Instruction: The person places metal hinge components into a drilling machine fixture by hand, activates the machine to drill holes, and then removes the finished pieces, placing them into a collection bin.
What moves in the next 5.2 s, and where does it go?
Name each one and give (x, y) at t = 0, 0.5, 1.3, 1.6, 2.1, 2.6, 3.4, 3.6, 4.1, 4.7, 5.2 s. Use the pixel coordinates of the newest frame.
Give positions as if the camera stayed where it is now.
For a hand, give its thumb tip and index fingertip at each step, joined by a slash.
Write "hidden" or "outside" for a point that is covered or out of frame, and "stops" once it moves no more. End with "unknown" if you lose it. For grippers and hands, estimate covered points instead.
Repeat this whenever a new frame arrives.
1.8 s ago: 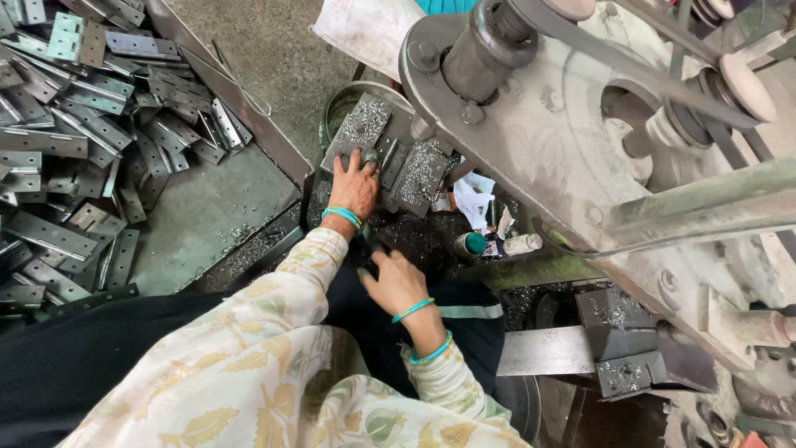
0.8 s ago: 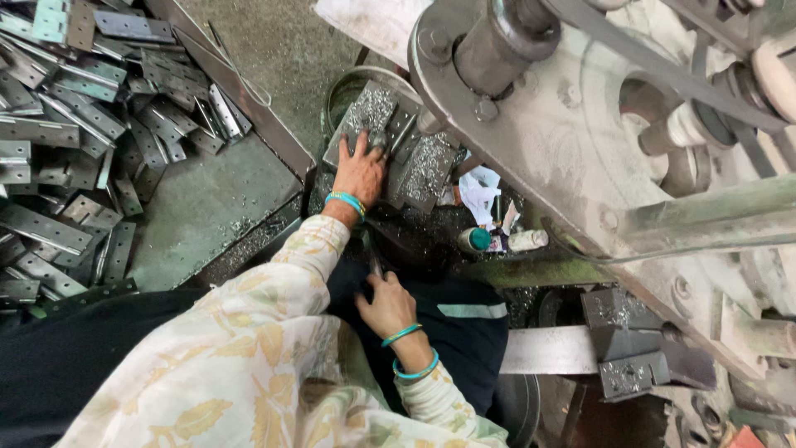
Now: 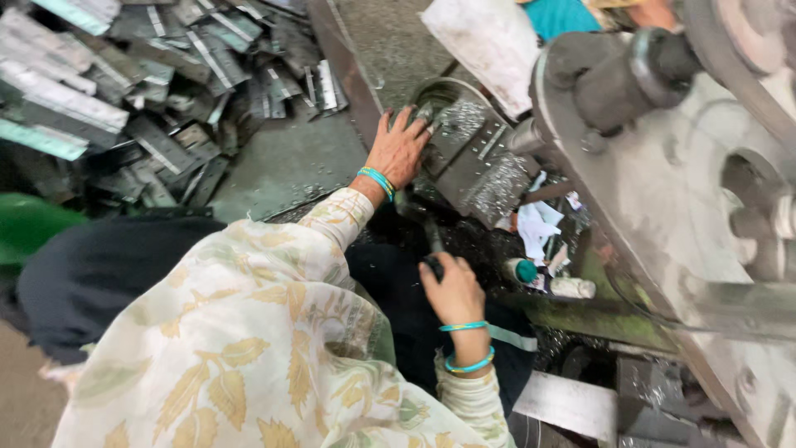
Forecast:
bent metal lever with black knob: (432, 233) (424, 221) (427, 223) (427, 223) (428, 219) (432, 223) (439, 236) (433, 231) (428, 239) (421, 247) (428, 226)
steel hinge: hidden (206, 61) (206, 61) (208, 57) (221, 58) (358, 143) (495, 176) (490, 170) (495, 151) (496, 163) (499, 153)
left hand: (419, 154)/(430, 129) (248, 105)/(244, 83) (283, 121)/(286, 112) (249, 105)/(245, 88) (247, 98)/(240, 91) (340, 151)/(341, 143) (440, 196)/(448, 179) (438, 191)/(440, 185) (438, 185)/(447, 172) (419, 178)/(431, 161) (427, 177)/(430, 167)
right hand: (423, 267)/(434, 258) (429, 261)/(437, 254) (424, 257)/(433, 253) (423, 258)/(432, 254) (426, 256)/(435, 253) (422, 259)/(431, 256) (422, 255)/(434, 251) (421, 246)/(435, 242) (405, 271)/(417, 266) (398, 275)/(408, 271) (408, 253)/(416, 255)

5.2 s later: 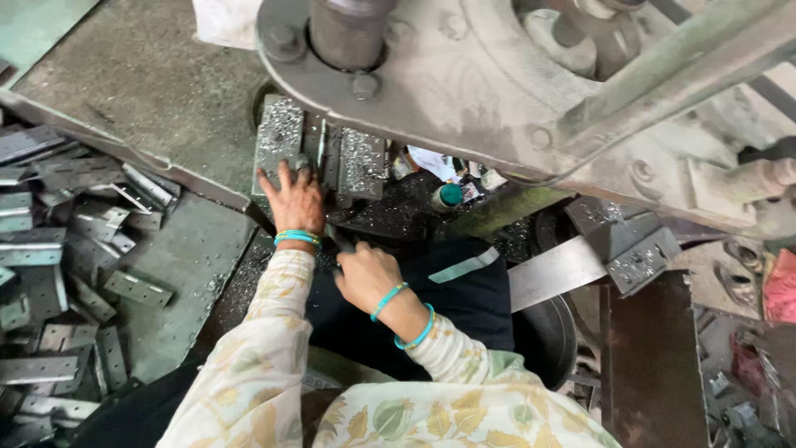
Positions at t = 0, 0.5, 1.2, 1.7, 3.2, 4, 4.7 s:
bent metal lever with black knob: (338, 238) (346, 238) (348, 238) (351, 240) (348, 240) (356, 246) (356, 246)
steel hinge: (323, 149) (333, 152) (335, 143) (337, 136) (331, 166) (347, 195) (326, 171)
left hand: (313, 191)/(311, 179) (325, 188)/(320, 176) (325, 185)/(325, 163) (328, 177)/(328, 157) (324, 219)/(321, 198) (309, 205)/(305, 189) (326, 201)/(322, 180)
right hand: (338, 275)/(348, 269) (351, 273)/(354, 264) (352, 274)/(357, 265) (352, 277)/(359, 266) (344, 280)/(355, 264) (368, 210)/(375, 185) (351, 232)/(344, 214)

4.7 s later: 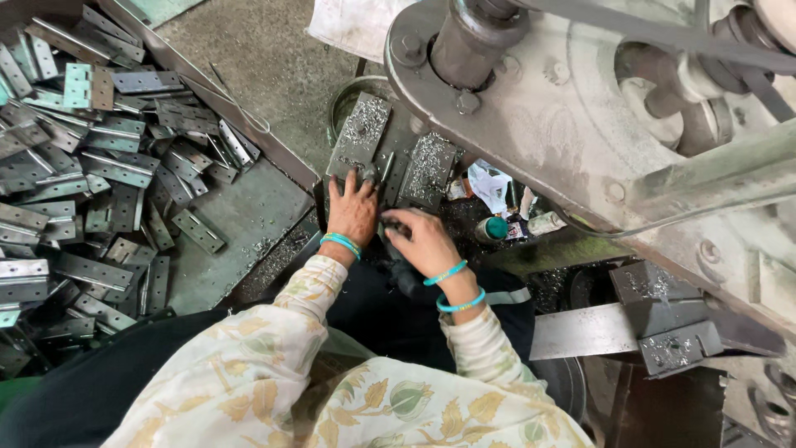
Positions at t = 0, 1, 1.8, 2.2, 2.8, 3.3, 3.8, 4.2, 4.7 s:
bent metal lever with black knob: (392, 250) (385, 257) (386, 261) (382, 272) (377, 275) (378, 253) (376, 247) (379, 268) (371, 238)
steel hinge: (387, 175) (390, 169) (390, 162) (393, 152) (393, 146) (396, 138) (396, 135) (392, 132) (399, 143)
left hand: (375, 204)/(376, 184) (376, 195)/(380, 179) (377, 192)/(382, 171) (380, 181)/(383, 163) (381, 172)/(382, 163) (385, 171)/(385, 159) (388, 168)/(387, 160) (388, 166)/(388, 153) (242, 223)/(212, 207)
right hand: (392, 237)/(390, 220) (375, 289)/(385, 277) (377, 301)/(385, 286) (371, 310)/(379, 295) (365, 314)/(375, 300) (371, 282)/(383, 267) (373, 269)/(384, 254) (369, 308)/(380, 295) (377, 275)/(390, 258)

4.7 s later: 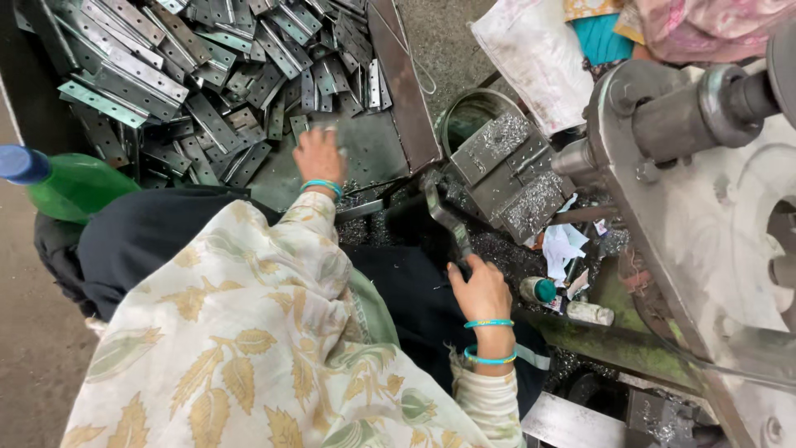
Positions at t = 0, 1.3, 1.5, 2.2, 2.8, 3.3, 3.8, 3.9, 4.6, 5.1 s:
bent metal lever with black knob: (456, 230) (463, 233) (464, 233) (463, 242) (463, 243) (453, 248) (473, 262) stops
steel hinge: (302, 132) (347, 159) (350, 161) (346, 170) (348, 171) (397, 199) (435, 280) (429, 296) (436, 332) (443, 342)
left hand: (345, 153)/(330, 124) (326, 177)/(341, 150) (327, 172)/(344, 150) (333, 182)/(336, 149) (340, 181)/(341, 145) (394, 189)/(392, 176) (420, 284)/(423, 262) (420, 290)/(422, 264) (428, 321)/(435, 288) (428, 322)/(431, 287)
right hand: (450, 265)/(466, 257) (445, 269)/(458, 264) (445, 268)/(459, 263) (445, 273)/(458, 268) (443, 274)/(456, 267) (437, 270)/(458, 242) (415, 302)/(435, 275) (420, 316)/(429, 290) (432, 354)/(433, 328) (438, 353)/(431, 331)

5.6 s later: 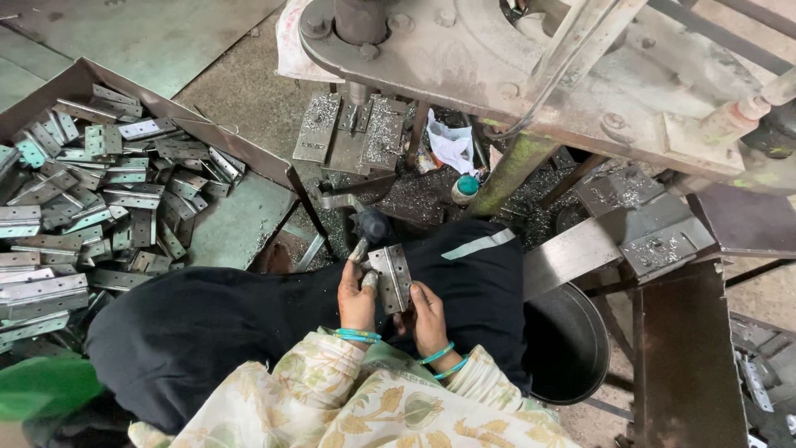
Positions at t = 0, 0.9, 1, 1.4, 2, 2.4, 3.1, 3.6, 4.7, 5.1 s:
bent metal lever with black knob: (352, 202) (352, 202) (352, 202) (351, 203) (361, 211) (367, 218) (365, 214) (374, 234) (365, 222) (364, 212)
steel hinge: (392, 277) (350, 249) (335, 238) (324, 189) (361, 171) (371, 180) (366, 158) (368, 151) (375, 142) (374, 138)
left hand: (374, 280)/(363, 248) (341, 259)/(324, 221) (326, 249)/(311, 212) (316, 191)/(303, 169) (360, 194)/(359, 174) (363, 207)/(362, 199) (360, 182)/(360, 177) (363, 177)/(362, 172) (367, 161)/(368, 157) (366, 172)/(365, 162)
right hand: (415, 285)/(397, 291) (393, 281)/(386, 264) (390, 271)/(385, 251) (354, 241)/(351, 216) (365, 244)/(362, 226) (365, 245)/(371, 224) (367, 246)/(376, 217) (384, 272)/(382, 233) (365, 255)/(373, 226) (365, 242)/(373, 227)

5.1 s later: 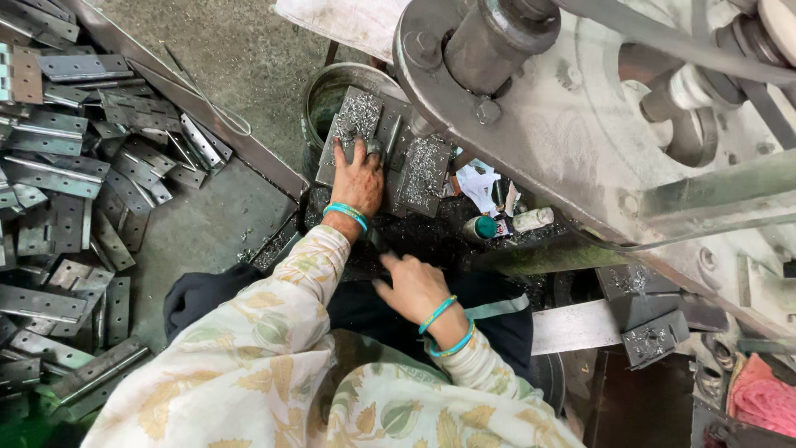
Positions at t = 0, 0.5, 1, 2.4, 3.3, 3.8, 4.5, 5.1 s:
bent metal lever with black knob: (378, 244) (382, 262) (382, 271) (384, 248) (373, 247) (374, 244) (372, 250) (364, 248)
steel hinge: (393, 141) (395, 141) (399, 127) (380, 187) (362, 197) (352, 195) (327, 176) (333, 188)
left hand: (377, 182)/(375, 166) (379, 179)/(380, 157) (382, 165)/(387, 141) (367, 221)/(366, 206) (335, 206)/(330, 194) (324, 194)/(319, 182) (299, 184)/(295, 174) (309, 187)/(304, 181)
right hand: (378, 286)/(386, 264) (377, 304)/(386, 286) (378, 318)/(385, 303) (382, 264)/(393, 251) (379, 262)/(390, 250) (381, 259)/(392, 245) (379, 274)/(381, 249) (368, 280)/(363, 252)

